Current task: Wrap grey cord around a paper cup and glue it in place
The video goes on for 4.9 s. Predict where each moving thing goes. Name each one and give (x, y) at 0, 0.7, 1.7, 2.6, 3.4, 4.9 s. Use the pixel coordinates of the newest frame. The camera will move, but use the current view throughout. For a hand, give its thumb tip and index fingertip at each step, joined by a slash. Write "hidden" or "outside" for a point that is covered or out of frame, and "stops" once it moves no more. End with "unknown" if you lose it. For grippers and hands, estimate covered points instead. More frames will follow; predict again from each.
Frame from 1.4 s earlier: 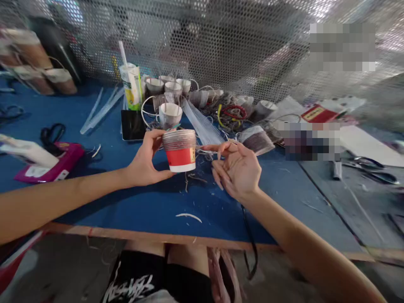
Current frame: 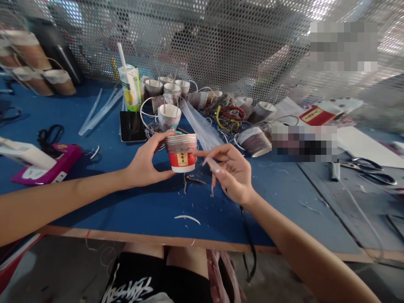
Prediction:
red paper cup wrapped with cord: (182, 153) (182, 157) (181, 156) (176, 148) stops
blue hot glue gun: hidden (240, 175) (240, 175) (240, 175) (259, 141) (227, 154)
grey cord: (197, 154) (200, 155) (203, 154) (194, 155) (193, 155) (190, 160)
right hand: (210, 165)/(212, 160) (190, 176)/(199, 137) (242, 145)/(236, 155) (225, 178)/(246, 174) (237, 145)/(227, 150) (205, 165)/(225, 180)

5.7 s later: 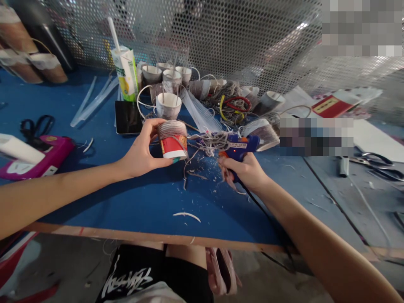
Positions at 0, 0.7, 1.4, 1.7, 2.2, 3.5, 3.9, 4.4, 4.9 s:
red paper cup wrapped with cord: (174, 141) (172, 135) (173, 137) (174, 139) (176, 141) (178, 152) (177, 149) (181, 154) (178, 146)
blue hot glue gun: (237, 146) (239, 143) (255, 176) stops
grey cord: (191, 155) (192, 153) (185, 153) (188, 147) (192, 150) (196, 156) (203, 147) (203, 151) (197, 155)
left hand: (176, 161)/(167, 125) (174, 160)/(160, 119) (174, 157)/(163, 120) (175, 161)/(165, 122) (176, 163)/(167, 123) (174, 175)/(166, 133) (172, 173)/(160, 131) (177, 180)/(170, 125) (178, 169)/(171, 127)
right hand: (216, 160)/(231, 172) (219, 157)/(229, 163) (188, 178)/(194, 179) (216, 144)/(211, 160) (213, 152)/(211, 165) (219, 156)/(212, 174) (245, 132)/(234, 152) (192, 170)/(206, 126) (201, 190)/(207, 171)

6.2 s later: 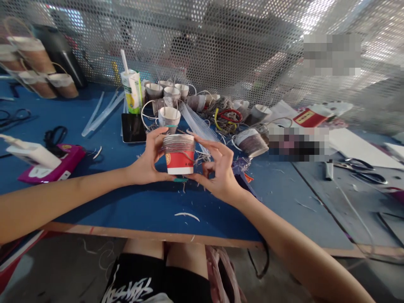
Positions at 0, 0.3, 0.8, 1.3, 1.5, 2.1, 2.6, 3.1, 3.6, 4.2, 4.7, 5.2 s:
red paper cup wrapped with cord: (179, 154) (177, 152) (180, 154) (176, 149) (175, 147) (176, 148) (175, 147) (174, 146) (174, 145) stops
blue hot glue gun: (242, 177) (239, 175) (236, 174) (244, 152) (250, 137) (224, 154) (226, 154) (227, 153) (228, 152) (229, 152) (231, 150) (228, 175)
grey cord: (199, 157) (195, 160) (196, 163) (193, 163) (192, 161) (190, 165) (190, 165) (190, 165) (191, 164) stops
left hand: (177, 182)/(170, 131) (176, 170)/(174, 138) (174, 169)/(177, 140) (172, 163)/(174, 136) (173, 163)/(171, 134) (174, 163)/(173, 133) (174, 163)/(173, 134) (173, 161)/(171, 134) (174, 161)/(169, 134) (174, 161)/(167, 132) stops
right hand: (188, 175)/(203, 147) (192, 171)/(208, 142) (239, 181)/(247, 180) unknown

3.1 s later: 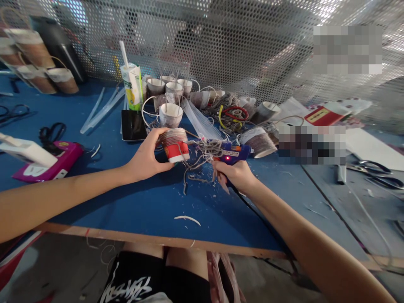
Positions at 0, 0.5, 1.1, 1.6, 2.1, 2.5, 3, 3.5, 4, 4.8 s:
blue hot glue gun: (232, 153) (233, 153) (234, 152) (236, 150) (233, 178) stops
grey cord: (192, 165) (192, 164) (193, 164) (193, 161) (194, 161) (191, 157) (200, 145) (200, 146) (196, 154) (203, 152)
left hand: (174, 161)/(172, 132) (174, 161)/(170, 132) (175, 161)/(168, 130) (175, 158)/(166, 127) (174, 158)/(166, 127) (176, 160)/(165, 129) (176, 161)/(167, 130) (177, 163)/(169, 130) (175, 165)/(172, 132) (175, 172)/(171, 133)
right hand: (211, 162)/(216, 165) (214, 163)/(226, 174) (215, 164)/(226, 176) (230, 159)/(237, 162) (214, 181)/(218, 176) (199, 162)/(199, 171) (238, 138)/(231, 148) (232, 138)/(223, 151) (215, 159)/(205, 167) (238, 141)/(229, 158)

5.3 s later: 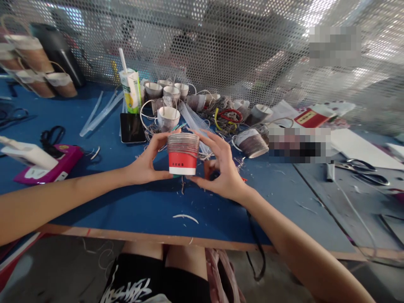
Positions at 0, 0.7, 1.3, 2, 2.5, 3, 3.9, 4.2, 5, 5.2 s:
red paper cup wrapped with cord: (183, 154) (180, 153) (181, 154) (168, 138) (164, 135) (166, 137) (171, 143) stops
blue hot glue gun: (213, 171) (213, 171) (213, 171) (213, 171) (213, 171) (234, 181) (224, 134) (220, 147) (223, 151) (224, 150)
grey cord: (203, 156) (197, 157) (202, 155) (188, 153) (190, 144) (190, 145) (190, 151) (190, 156) stops
left hand: (176, 177)/(175, 137) (176, 171)/(174, 137) (177, 177)/(176, 134) (170, 154)/(158, 124) (166, 152)/(154, 122) (166, 153)/(156, 125) (170, 158)/(164, 129) (171, 160)/(167, 131) (171, 161)/(167, 133) (172, 161)/(166, 134)
right hand: (191, 180)/(204, 133) (201, 182)/(202, 173) (192, 180)/(206, 138) (192, 165)/(200, 152) (223, 186)/(242, 183) (234, 189)/(247, 185) (216, 137)/(212, 151) (203, 157)/(210, 169) (204, 159)/(216, 173) (206, 160)/(218, 174)

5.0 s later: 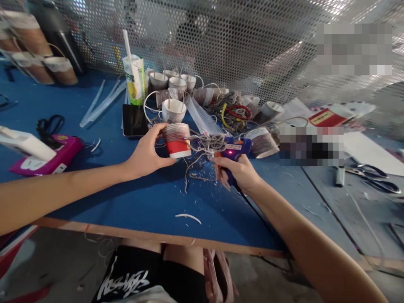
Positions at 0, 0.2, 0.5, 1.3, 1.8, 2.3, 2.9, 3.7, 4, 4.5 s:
red paper cup wrapped with cord: (177, 141) (177, 140) (177, 139) (178, 138) (174, 135) (178, 138) (180, 139) (176, 135) (169, 125) (184, 148)
blue hot glue gun: (234, 150) (235, 149) (237, 149) (237, 146) (243, 164) (251, 179) stops
grey cord: (195, 155) (195, 155) (196, 154) (197, 154) (196, 146) (194, 145) (203, 144) (200, 137) (196, 135) (208, 154)
left hand: (175, 158)/(172, 128) (176, 157)/(171, 128) (176, 157)/(170, 128) (177, 158)/(169, 126) (174, 154)/(166, 124) (177, 157)/(169, 125) (178, 160)/(169, 130) (177, 161)/(161, 130) (174, 153)/(155, 125) (177, 174)/(176, 133)
right hand: (210, 158)/(223, 172) (212, 159)/(224, 174) (215, 159)/(225, 173) (217, 159)/(224, 167) (241, 171)/(258, 169) (200, 155)/(201, 160) (235, 134)/(226, 148) (204, 155)/(199, 132) (201, 150)/(196, 135) (192, 174)/(208, 121)

